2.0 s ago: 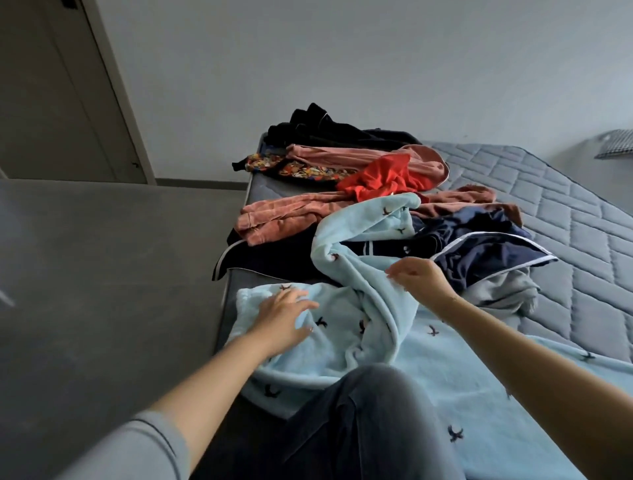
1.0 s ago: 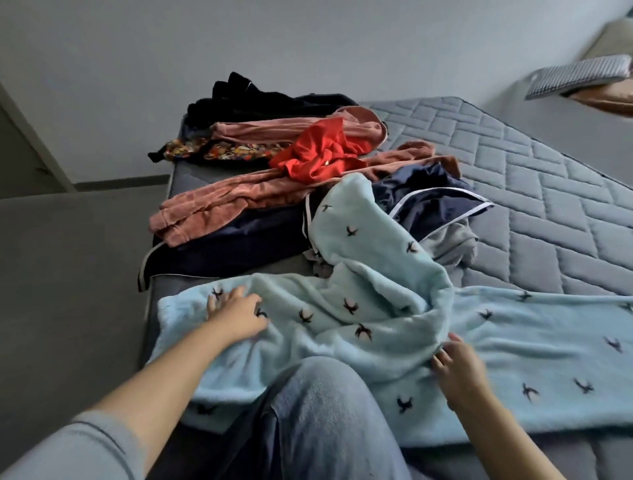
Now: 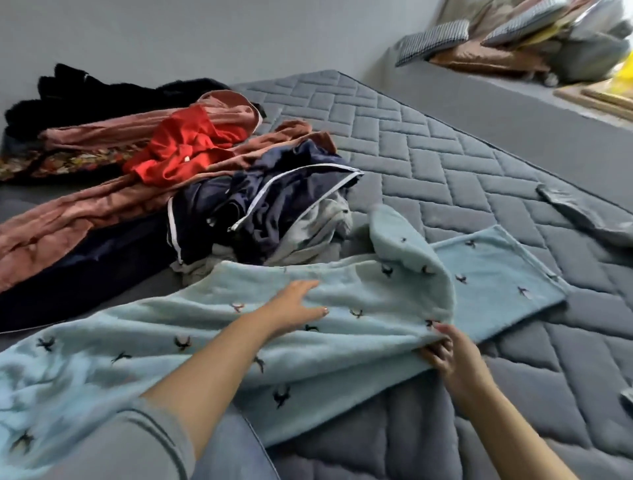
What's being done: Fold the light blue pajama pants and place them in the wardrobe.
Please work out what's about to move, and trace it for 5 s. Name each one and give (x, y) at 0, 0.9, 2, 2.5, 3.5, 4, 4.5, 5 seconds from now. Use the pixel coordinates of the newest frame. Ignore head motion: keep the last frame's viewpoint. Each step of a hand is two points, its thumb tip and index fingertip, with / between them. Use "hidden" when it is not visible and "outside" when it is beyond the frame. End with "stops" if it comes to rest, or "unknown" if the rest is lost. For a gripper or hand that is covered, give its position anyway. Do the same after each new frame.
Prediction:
light blue patterned pajama pants: (287, 341) (387, 329) (466, 289) (494, 282) (501, 296) (436, 277) (414, 303) (351, 330)
left hand: (329, 309)/(319, 279) (420, 294)/(417, 293) (492, 234)/(474, 237) (518, 225)/(512, 225) (582, 277)/(582, 277) (505, 280)/(509, 260) (403, 307)/(397, 288) (233, 396)/(237, 389)
right hand: (430, 327)/(427, 323) (544, 289)/(540, 281) (560, 286)/(588, 274) (577, 282)/(582, 283) (587, 294)/(598, 278) (542, 294)/(546, 276) (449, 332)/(442, 311) (348, 389)/(335, 371)

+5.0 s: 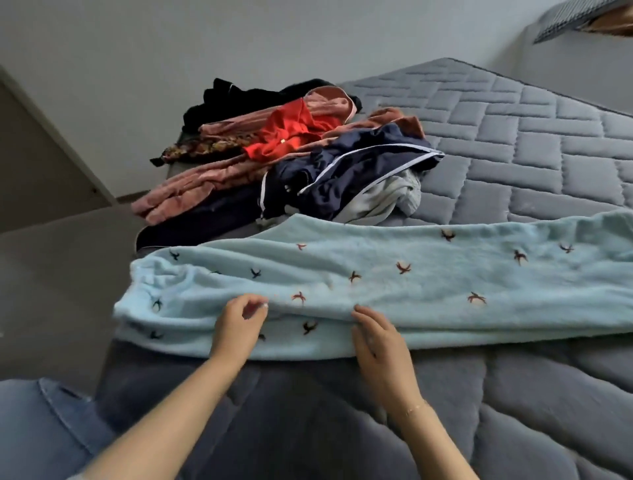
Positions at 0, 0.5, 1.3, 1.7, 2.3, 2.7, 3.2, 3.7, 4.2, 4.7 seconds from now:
light blue patterned pajama pants: (371, 282) (312, 283) (286, 289) (286, 292) (268, 295) (291, 292) (321, 288) (341, 285) (303, 294) (286, 287)
left hand: (262, 308)/(265, 304) (177, 304)/(183, 304) (142, 314)/(138, 306) (129, 314)/(109, 328) (113, 317)/(85, 340) (267, 337)/(268, 309) (297, 305)/(308, 291) (402, 323)/(408, 295) (275, 249)/(269, 233) (291, 237)/(288, 230)
right hand: (354, 328)/(346, 312) (283, 327)/(286, 310) (364, 324)/(372, 330) (334, 347)/(339, 349) (308, 355)/(306, 354) (388, 322)/(390, 327) (541, 308)/(526, 297) (614, 256)/(563, 252) (370, 309)/(375, 267) (373, 273)/(380, 253)

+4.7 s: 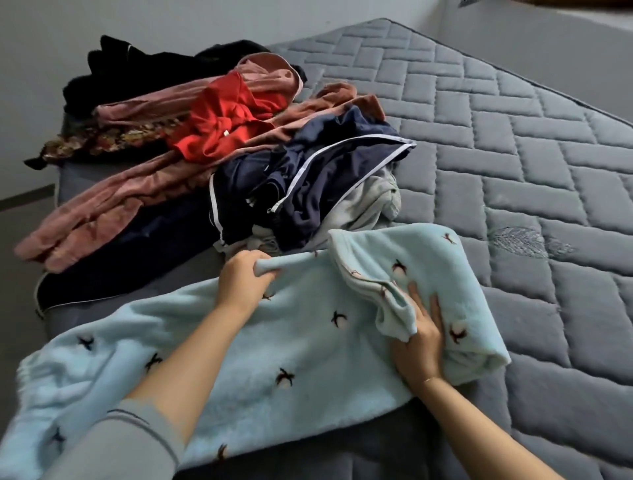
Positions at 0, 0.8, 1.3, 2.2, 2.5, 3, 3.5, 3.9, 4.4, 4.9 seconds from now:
light blue patterned pajama pants: (287, 341) (275, 346) (262, 371) (178, 377) (173, 382) (182, 383) (191, 381) (118, 412) (23, 431) (49, 409)
left hand: (277, 272)/(271, 263) (240, 259)/(237, 238) (248, 355)/(254, 330) (27, 393)/(22, 382) (18, 415)/(8, 410) (132, 398)/(122, 352) (227, 387)/(209, 346) (58, 391)/(115, 376) outside (8, 432)/(11, 381)
right hand: (389, 311)/(390, 284) (399, 306)/(399, 301) (379, 284)/(367, 290) (276, 332)/(273, 286) (258, 344)/(259, 293) (263, 392)/(264, 336) (323, 348)/(312, 335) (194, 316)/(167, 322) (47, 393)/(33, 348) (56, 391)/(59, 340)

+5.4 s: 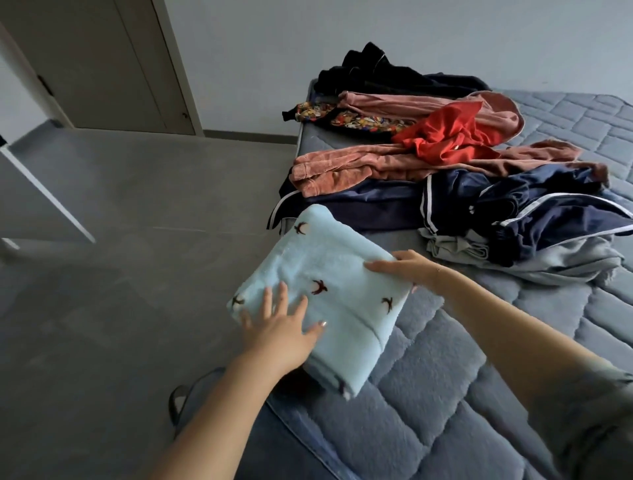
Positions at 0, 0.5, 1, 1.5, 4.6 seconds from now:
light blue patterned pajama pants: (321, 297) (348, 331) (361, 332) (357, 340) hidden
left hand: (324, 318)/(306, 290) (338, 390)/(302, 368) (314, 367)/(290, 383) (293, 400)/(257, 413) unknown
right hand: (364, 263)/(376, 271) (421, 375)/(418, 360) (413, 386)/(426, 376) (431, 379)/(437, 386) unknown

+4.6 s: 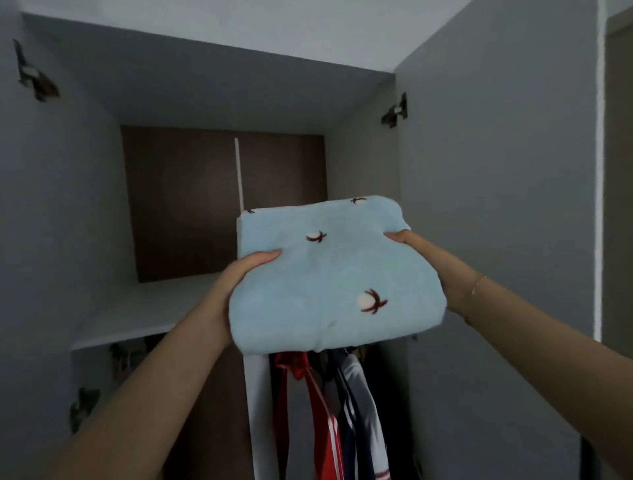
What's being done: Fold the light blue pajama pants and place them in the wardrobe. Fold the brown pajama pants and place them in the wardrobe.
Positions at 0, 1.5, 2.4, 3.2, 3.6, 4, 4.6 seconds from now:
left hand: (282, 254)/(292, 258) (332, 256)/(332, 256) (429, 365)/(440, 351) unknown
right hand: (389, 238)/(370, 241) (338, 251)/(337, 250) (499, 377)/(474, 361) unknown

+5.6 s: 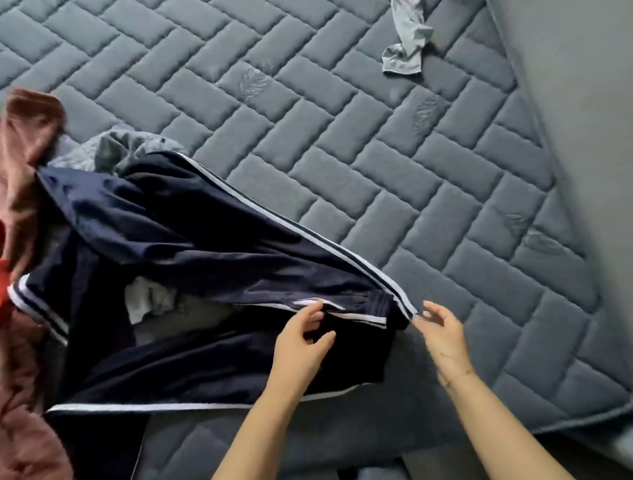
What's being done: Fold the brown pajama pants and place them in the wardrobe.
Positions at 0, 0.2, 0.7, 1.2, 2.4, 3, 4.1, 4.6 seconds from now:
navy track pants with white stripes: (232, 272) (234, 270) (248, 279) (193, 224) (276, 201) (305, 185) stops
brown fleece pajama pants: (20, 336) (20, 336) (20, 336) (20, 336) (20, 336) (20, 336) (56, 320) (209, 281)
left hand: (332, 333)/(326, 303) (324, 326)/(319, 280) (265, 239)/(272, 239) (90, 213)/(83, 205) (265, 126)/(276, 126) (118, 307)/(113, 294) (48, 362)/(62, 356) (346, 314)/(338, 330)
right hand: (412, 317)/(416, 302) (394, 329)/(400, 307) (376, 308)/(392, 297) (271, 325)/(279, 308) (356, 178)/(355, 171) (215, 290)/(203, 275) (109, 339)/(89, 346) (348, 307)/(332, 310)

